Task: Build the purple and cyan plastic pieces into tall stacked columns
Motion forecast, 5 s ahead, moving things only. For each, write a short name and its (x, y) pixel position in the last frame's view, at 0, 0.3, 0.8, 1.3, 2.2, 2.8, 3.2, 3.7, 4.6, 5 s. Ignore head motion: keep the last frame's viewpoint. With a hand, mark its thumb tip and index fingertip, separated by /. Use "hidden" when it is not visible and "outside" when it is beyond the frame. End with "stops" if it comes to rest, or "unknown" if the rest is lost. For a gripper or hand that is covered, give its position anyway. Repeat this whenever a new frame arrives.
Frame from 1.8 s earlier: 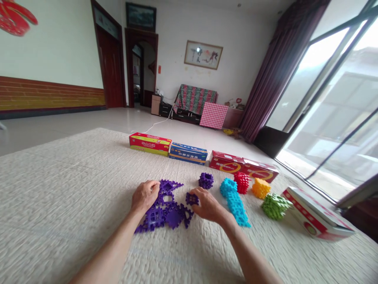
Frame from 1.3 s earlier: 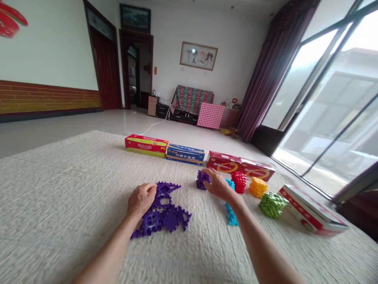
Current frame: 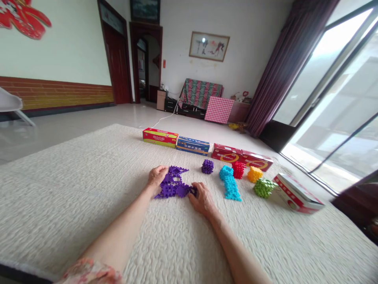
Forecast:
purple triangular plastic tile: (193, 191) (198, 187) (209, 185) (198, 190) (195, 189) (207, 172) (206, 174) stops
solid purple square tile: (182, 190) (182, 190) (182, 190) (182, 190) (182, 190) (182, 190) (182, 190) (182, 190) (182, 192) (193, 185)
left hand: (167, 170)/(169, 170) (166, 178)/(171, 176) stops
right hand: (192, 194)/(191, 186) (199, 191)/(197, 182) (210, 190)/(206, 177) (206, 198)/(196, 184) (201, 193)/(193, 187) (211, 176)/(209, 168) (211, 177)/(209, 169) (212, 177)/(210, 168) (182, 197)/(177, 190) (195, 183)/(191, 178)

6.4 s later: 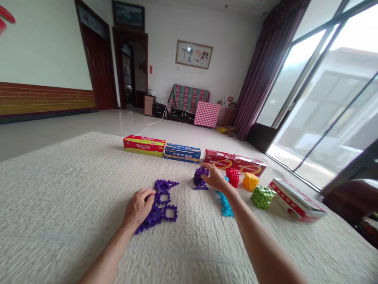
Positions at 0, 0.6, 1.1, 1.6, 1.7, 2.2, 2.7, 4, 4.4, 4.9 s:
purple triangular plastic tile: (201, 188) (198, 189) (198, 189) (180, 191) (180, 191) (180, 191) (180, 191) (178, 200) stops
solid purple square tile: (199, 180) (186, 205) (186, 205) (186, 205) (185, 205) (197, 186) (199, 185) stops
right hand: (204, 176)/(200, 166) (199, 192)/(198, 189) (206, 191)/(203, 189) (190, 196)/(189, 194) (187, 203)/(187, 198) (198, 192)/(196, 180) (203, 192)/(198, 180) (179, 193)/(178, 191) (163, 190)/(163, 183) (166, 191)/(167, 180)

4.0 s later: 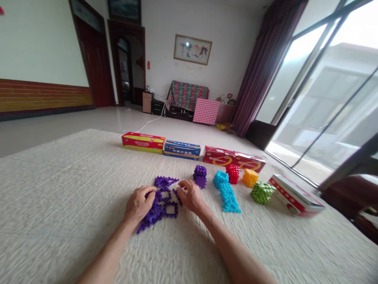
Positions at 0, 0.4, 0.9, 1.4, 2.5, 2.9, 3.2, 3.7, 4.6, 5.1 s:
purple square tile with round hole: hidden (163, 183) (166, 183) (195, 194) (201, 182) stops
purple square frame tile: (170, 210) (170, 210) (170, 210) (170, 210) (170, 210) (170, 210) (170, 210) (171, 210) (183, 206) (184, 205)
right hand: (179, 189)/(178, 188) (163, 187)/(163, 180) (166, 188)/(167, 177) (192, 199)/(195, 189) (200, 185)/(205, 173) (199, 186)/(205, 174) (197, 187)/(198, 176) (172, 218)/(167, 208) (186, 200)/(181, 205) (192, 203)/(186, 197)

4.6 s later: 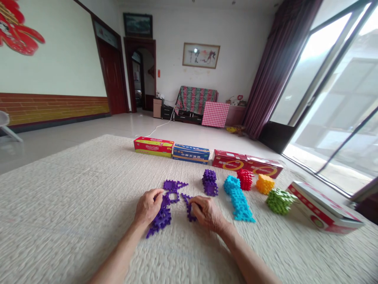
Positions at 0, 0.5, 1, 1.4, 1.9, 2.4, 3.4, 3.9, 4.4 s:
purple square frame tile: (192, 211) (193, 210) (193, 211) (195, 210) (211, 191) stops
solid purple square tile: (170, 185) (170, 185) (170, 185) (170, 185) (170, 185) (170, 185) (170, 186) (181, 189) (214, 215)
left hand: (161, 194)/(164, 192) (161, 194)/(164, 192) (161, 194)/(164, 192) (161, 194)/(164, 192) (161, 194)/(164, 192) (161, 194)/(164, 192) (158, 193)/(163, 185) (165, 197)/(169, 188) (174, 192)/(177, 187)
right hand: (195, 205)/(190, 210) (202, 209)/(195, 202) (190, 216)/(192, 199) (195, 218)/(193, 200) (214, 199)/(210, 185) (212, 201)/(207, 187) (172, 191)/(170, 183) (184, 194)/(182, 184) (217, 217)/(213, 202)

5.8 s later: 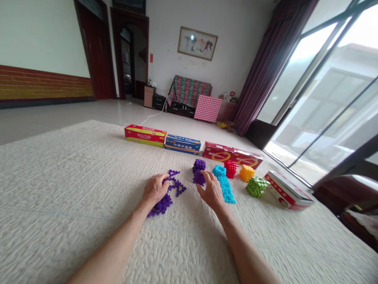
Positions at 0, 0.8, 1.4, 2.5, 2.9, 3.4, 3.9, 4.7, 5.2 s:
solid purple square tile: hidden hidden hidden (165, 187) (165, 187) (163, 188) (171, 181) (191, 196) (201, 183)
left hand: (166, 181)/(170, 177) (166, 181)/(170, 177) (166, 181)/(170, 177) (159, 176)/(166, 172) (152, 173)/(157, 168) (152, 172)/(156, 168) (152, 173)/(157, 168) (154, 173)/(159, 170) (155, 173)/(159, 170)
right hand: (200, 184)/(200, 171) (197, 181)/(203, 172) (193, 184)/(191, 180) (187, 183)/(182, 179) (178, 192)/(173, 182) (172, 191)/(164, 188) (175, 182)/(169, 180) (189, 198)/(192, 194) (197, 183)/(203, 177)

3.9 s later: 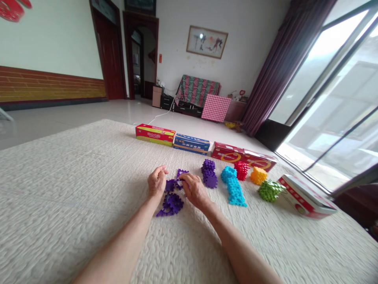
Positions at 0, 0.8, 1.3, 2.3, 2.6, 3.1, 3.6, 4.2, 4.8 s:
solid purple square tile: (181, 180) (200, 196) (211, 184) (211, 181) (211, 181) (211, 181) (211, 181) hidden hidden
purple square tile with round hole: (181, 183) (181, 183) (181, 183) (181, 183) (179, 183) (197, 193) (199, 198) (212, 183) (211, 183)
right hand: (185, 182)/(179, 179) (198, 198)/(201, 194) (207, 183)/(213, 177) (188, 190)/(181, 184) (185, 188)/(177, 185) (207, 198)/(198, 197) (192, 197)/(200, 192) (209, 187)/(213, 177) (208, 187)/(209, 178)

